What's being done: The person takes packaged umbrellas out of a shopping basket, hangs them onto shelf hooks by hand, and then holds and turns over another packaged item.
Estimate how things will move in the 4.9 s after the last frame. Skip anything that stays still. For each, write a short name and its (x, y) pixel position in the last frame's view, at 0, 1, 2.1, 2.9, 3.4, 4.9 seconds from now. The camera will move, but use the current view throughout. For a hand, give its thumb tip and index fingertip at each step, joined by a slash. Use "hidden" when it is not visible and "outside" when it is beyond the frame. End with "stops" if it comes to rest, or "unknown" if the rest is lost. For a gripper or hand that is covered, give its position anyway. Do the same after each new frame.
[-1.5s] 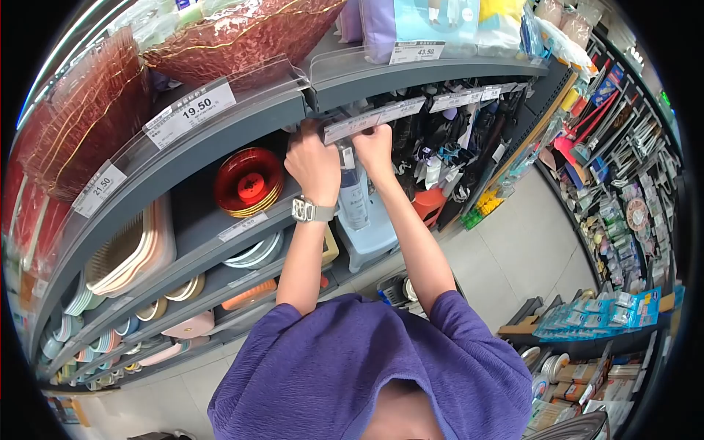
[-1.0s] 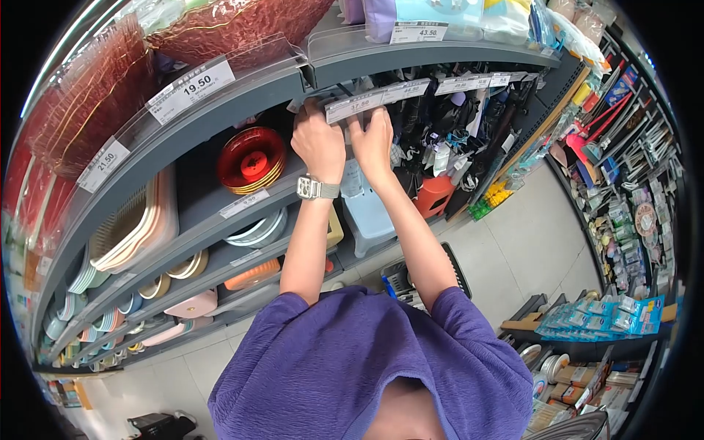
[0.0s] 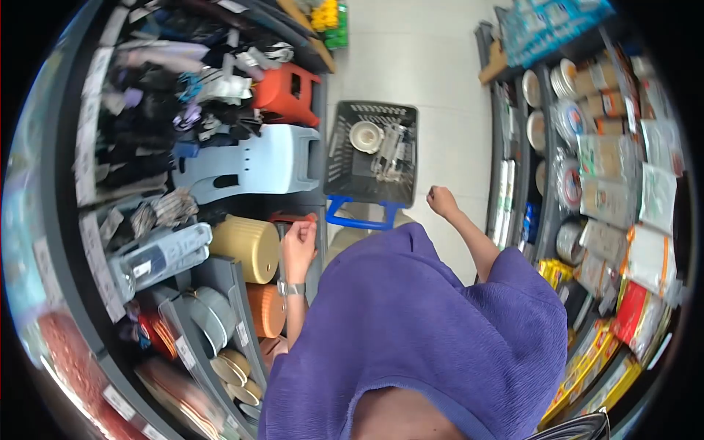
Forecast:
umbrella in beige and clear package: hidden (389, 139) (391, 144) (385, 175) (344, 193) (150, 157)
left hand: (314, 225)/(311, 227) (359, 173)/(357, 175) (371, 174)/(371, 167) (365, 186)/(369, 179) (311, 203)/(308, 197) (112, 180)/(115, 177)
right hand: (428, 196)/(429, 197) (379, 178)/(382, 181) (390, 162)/(393, 168) (382, 179)/(383, 174) (328, 180)/(328, 177) (112, 164)/(113, 163)

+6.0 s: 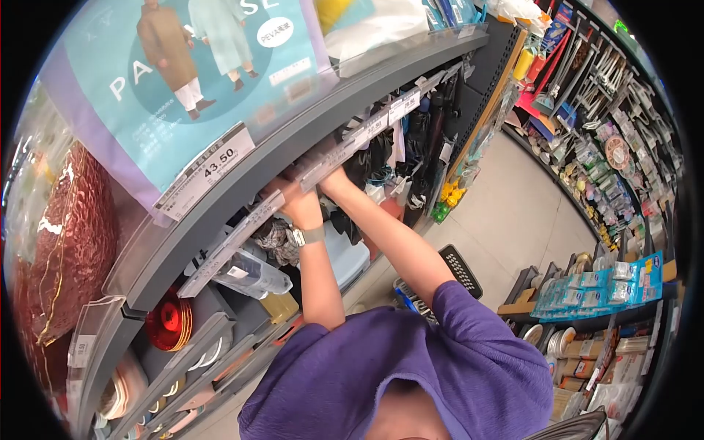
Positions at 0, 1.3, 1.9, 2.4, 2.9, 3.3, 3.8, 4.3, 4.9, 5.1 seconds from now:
umbrella in beige and clear package: hidden hidden hidden (419, 304) (431, 303) (448, 305) (465, 287) (423, 224) (362, 222) (336, 206)
left hand: (290, 156)/(272, 155) (453, 289)/(450, 290) (426, 298)/(422, 299) (407, 298)/(404, 298) (423, 310)/(424, 300) (449, 296)/(457, 292) (479, 279)/(484, 277) (443, 228)/(432, 225) (353, 197)/(350, 196) (318, 180)/(314, 175)
right hand: (294, 146)/(292, 136) (453, 321)/(449, 322) (435, 311)/(433, 313) (410, 301)/(410, 304) (436, 304)/(434, 309) (457, 302)/(454, 307) (491, 283)/(489, 276) (471, 224)/(463, 223) (359, 189)/(355, 189) (331, 170)/(325, 169)

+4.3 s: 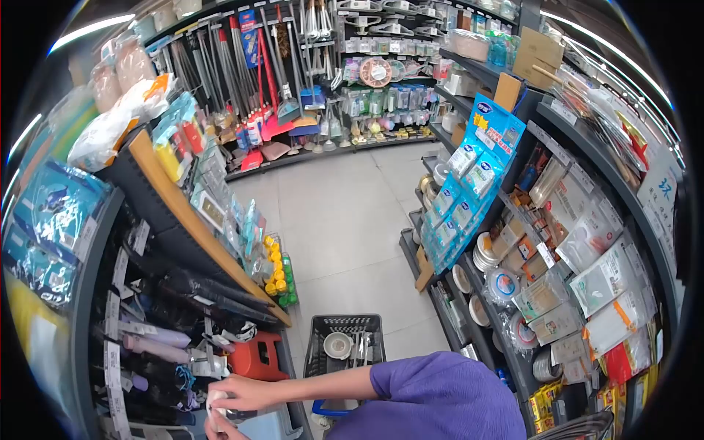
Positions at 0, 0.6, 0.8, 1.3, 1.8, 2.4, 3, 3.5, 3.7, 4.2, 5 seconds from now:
umbrella in beige and clear package: (220, 405) (200, 431) (178, 437) (178, 436) (161, 431) stops
dark umbrella in beige and clear package: hidden hidden hidden hidden hidden hidden (370, 340) (374, 349) (374, 350) (359, 349) (278, 387)
left hand: (218, 412)/(215, 411) outside outside outside outside (297, 388)/(296, 389) (347, 372)/(345, 374) (343, 370)/(341, 372) (344, 371)/(342, 373) (355, 365)/(353, 355) (261, 391)/(262, 392)
right hand: (217, 406)/(217, 404) (160, 435)/(160, 434) (139, 439)/(138, 438) (123, 435)/(118, 427) (159, 439)/(147, 427) (385, 373)/(388, 374) (359, 377)/(362, 379) (362, 370)/(364, 372) (363, 371)/(364, 372) (363, 356)/(366, 363) (267, 373)/(266, 376)

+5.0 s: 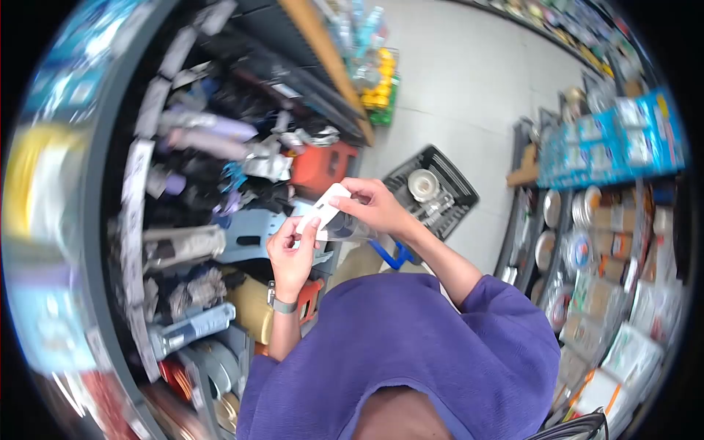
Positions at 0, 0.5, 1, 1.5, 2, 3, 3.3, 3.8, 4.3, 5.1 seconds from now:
dark umbrella in beige and clear package: (339, 222) (202, 264) (183, 260) (185, 264) (185, 260) (184, 253) stops
left hand: (316, 222)/(317, 223) (165, 271)/(165, 268) (145, 280)/(140, 278) (139, 275)/(134, 275) (143, 256)/(126, 269) (388, 225)/(386, 223) (403, 223)/(401, 225) (401, 212)/(398, 213) (406, 218)/(403, 219) (417, 212)/(424, 212)
right hand: (335, 204)/(331, 205) (167, 254)/(171, 252) (147, 261)/(141, 256) (139, 255)/(137, 248) (136, 256)/(136, 242) (442, 253)/(445, 255) (421, 238)/(421, 241) (415, 220)/(415, 225) (416, 225)/(419, 230) (422, 230)/(419, 232)

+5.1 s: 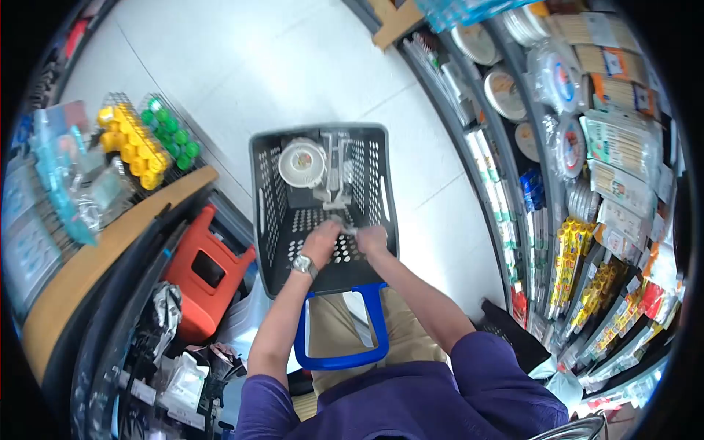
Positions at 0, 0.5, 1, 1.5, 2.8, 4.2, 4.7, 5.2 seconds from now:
black umbrella in beige and clear package: (344, 220) (390, 387) outside outside outside hidden hidden hidden
grey umbrella in beige and clear package: hidden hidden hidden hidden hidden (346, 196) (342, 167) (345, 167)
left hand: (332, 238)/(340, 228) (367, 418)/(372, 415) outside outside outside (325, 271)/(323, 270) (310, 209)/(308, 210) (315, 212)/(314, 211)
right hand: (357, 234)/(356, 238) (403, 399)/(390, 399) outside outside outside (360, 272)/(361, 271) (329, 203)/(333, 202) (336, 195)/(342, 196)

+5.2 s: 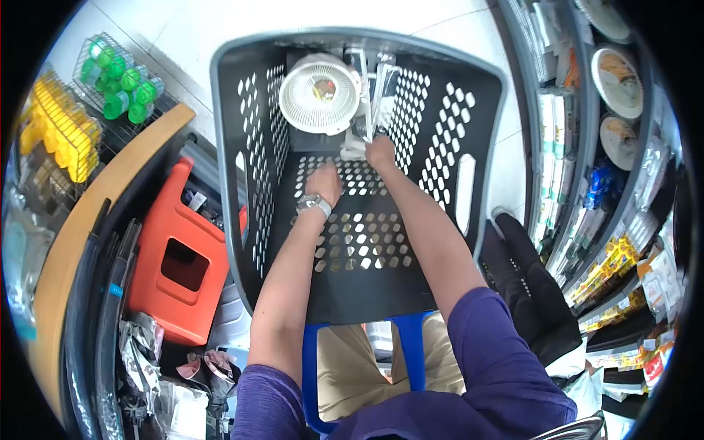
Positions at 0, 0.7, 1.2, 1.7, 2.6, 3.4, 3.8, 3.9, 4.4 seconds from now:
grey umbrella in beige and clear package: (382, 104) (438, 339) outside outside outside outside stops
left hand: (335, 173)/(333, 170) (425, 386)/(425, 385) outside outside outside outside outside outside (417, 386)/(409, 372)
right hand: (365, 143)/(373, 145) (460, 338)/(479, 324) outside outside outside outside (436, 354)/(444, 340) (472, 332)/(477, 320) (426, 335)/(437, 322)

